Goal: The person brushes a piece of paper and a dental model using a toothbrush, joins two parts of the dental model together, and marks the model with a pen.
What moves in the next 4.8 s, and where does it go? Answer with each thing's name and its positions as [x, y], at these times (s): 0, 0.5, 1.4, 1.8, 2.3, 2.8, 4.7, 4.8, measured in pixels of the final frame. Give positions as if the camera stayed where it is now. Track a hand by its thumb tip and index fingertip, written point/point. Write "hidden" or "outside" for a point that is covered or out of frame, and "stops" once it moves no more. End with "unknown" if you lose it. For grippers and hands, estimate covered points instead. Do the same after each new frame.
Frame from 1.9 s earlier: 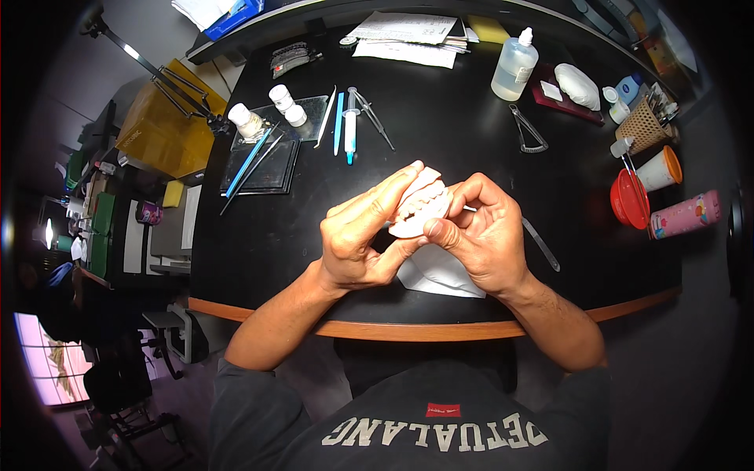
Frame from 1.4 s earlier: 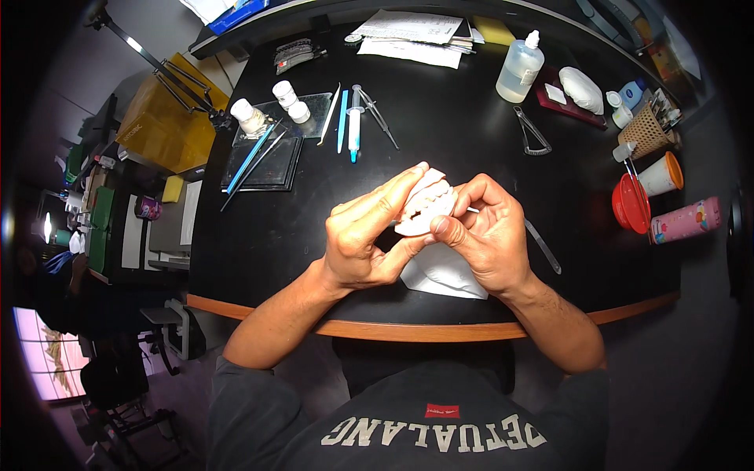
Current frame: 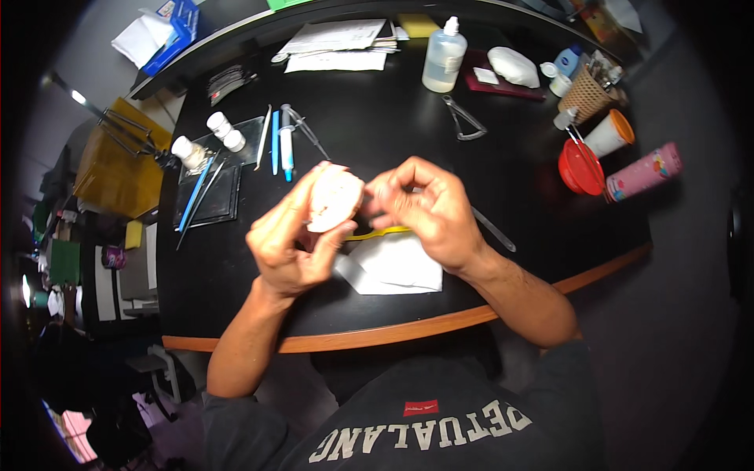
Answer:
pale pink plaster dental model: [333, 198] [240, 150] [342, 177] [342, 163] [307, 150] [274, 150] [184, 150] [185, 151]
left hand: [351, 216]/[324, 164] [258, 158]/[223, 129] [358, 197]/[347, 163] [359, 191]/[352, 157] [329, 173]/[302, 138] [296, 167]/[278, 138] [195, 148]/[174, 135] [198, 149]/[177, 136]
right hand: [375, 189]/[384, 195] [480, 110]/[477, 133] [375, 186]/[374, 127] [395, 170]/[384, 131] [476, 123]/[465, 107] [464, 146]/[456, 142] [462, 152]/[460, 147] [461, 153]/[459, 148]

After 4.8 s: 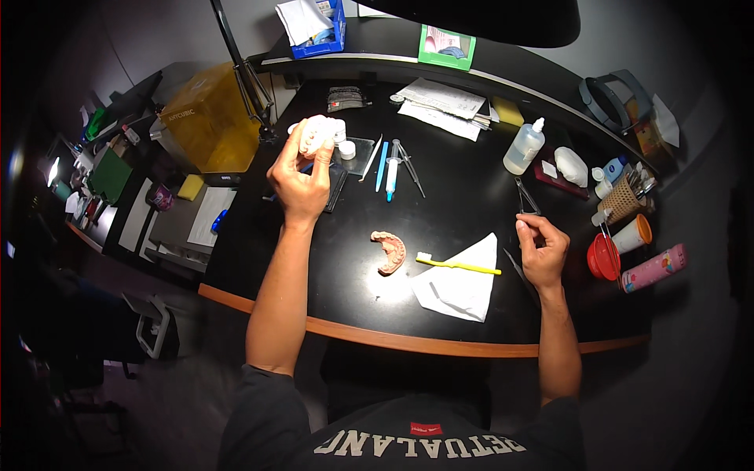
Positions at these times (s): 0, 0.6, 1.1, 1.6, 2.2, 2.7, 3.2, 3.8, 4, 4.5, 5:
pale pink plaster dental model: [316, 135] [328, 136] [338, 137] [360, 142] stops

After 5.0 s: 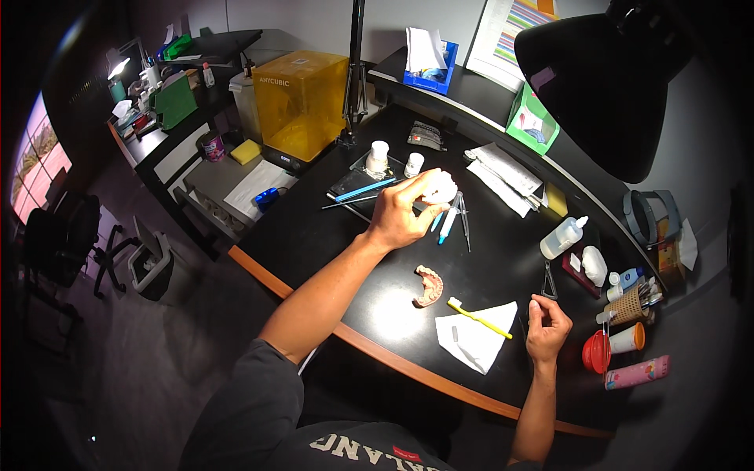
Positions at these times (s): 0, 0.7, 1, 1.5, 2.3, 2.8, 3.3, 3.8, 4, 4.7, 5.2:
pale pink plaster dental model: [439, 188] [431, 182] [428, 178] [424, 180] [458, 215] [459, 214] [466, 212] [467, 224] [467, 230] [461, 230] [466, 260]
black pen with clear end: hidden hidden hidden hidden [538, 206] [539, 212] [540, 220] [559, 287] [545, 302] [521, 281] [513, 314]
left hand: [444, 205]/[440, 173] [434, 196]/[433, 166] [433, 191]/[432, 161] [427, 193]/[427, 164] [454, 232]/[458, 198] [464, 235]/[465, 198] [467, 235]/[470, 201] [467, 245]/[469, 209] [466, 250]/[469, 213] [457, 249]/[465, 215] [461, 276]/[479, 242]

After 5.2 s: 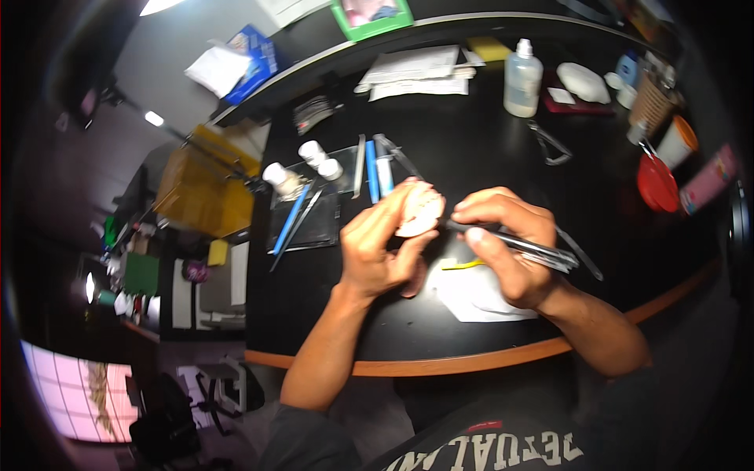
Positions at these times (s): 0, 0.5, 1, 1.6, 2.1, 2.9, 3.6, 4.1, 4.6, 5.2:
pale pink plaster dental model: [421, 210] [432, 217] [434, 225] stops
black pen with clear end: [512, 243] [517, 249] [519, 233] [517, 247] [516, 251] [503, 265] [502, 266] [506, 258] stops
left hand: [431, 229]/[415, 180] [439, 237]/[426, 186] [444, 250]/[433, 194] [435, 245]/[429, 190] [440, 251]/[431, 194] [442, 251]/[433, 195] [440, 249]/[433, 197] [431, 243]/[434, 197] [432, 244]/[434, 198] [439, 249]/[434, 199]
right hand: [473, 235]/[467, 218] [468, 236]/[469, 222] [472, 233]/[468, 220] [472, 236]/[469, 224] [470, 236]/[470, 227] [460, 246]/[464, 230] stops

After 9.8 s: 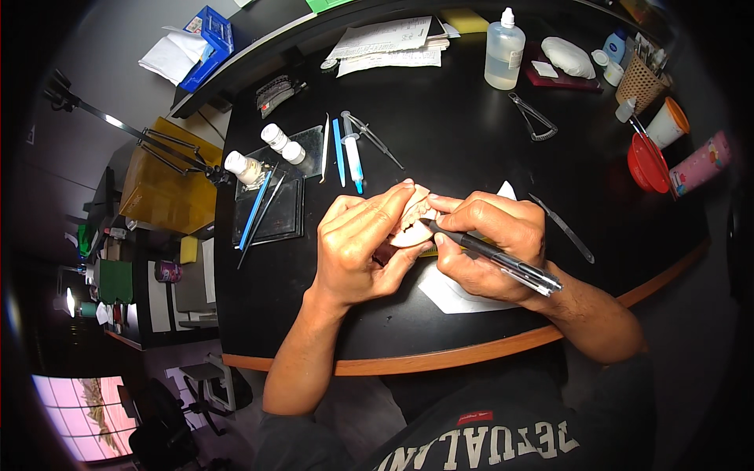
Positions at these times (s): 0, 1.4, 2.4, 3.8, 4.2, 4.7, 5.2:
pale pink plaster dental model: [415, 218] [416, 216] [408, 212] [432, 223] stops
black pen with clear end: [491, 253] [491, 254] [511, 240] [495, 269] stops
left hand: [423, 244]/[411, 187] [411, 239]/[412, 184] [420, 241]/[407, 177] [430, 248]/[425, 192] stops
right hand: [444, 239]/[446, 223] [444, 241]/[444, 223] [458, 225]/[462, 210] [446, 250]/[445, 241] stops

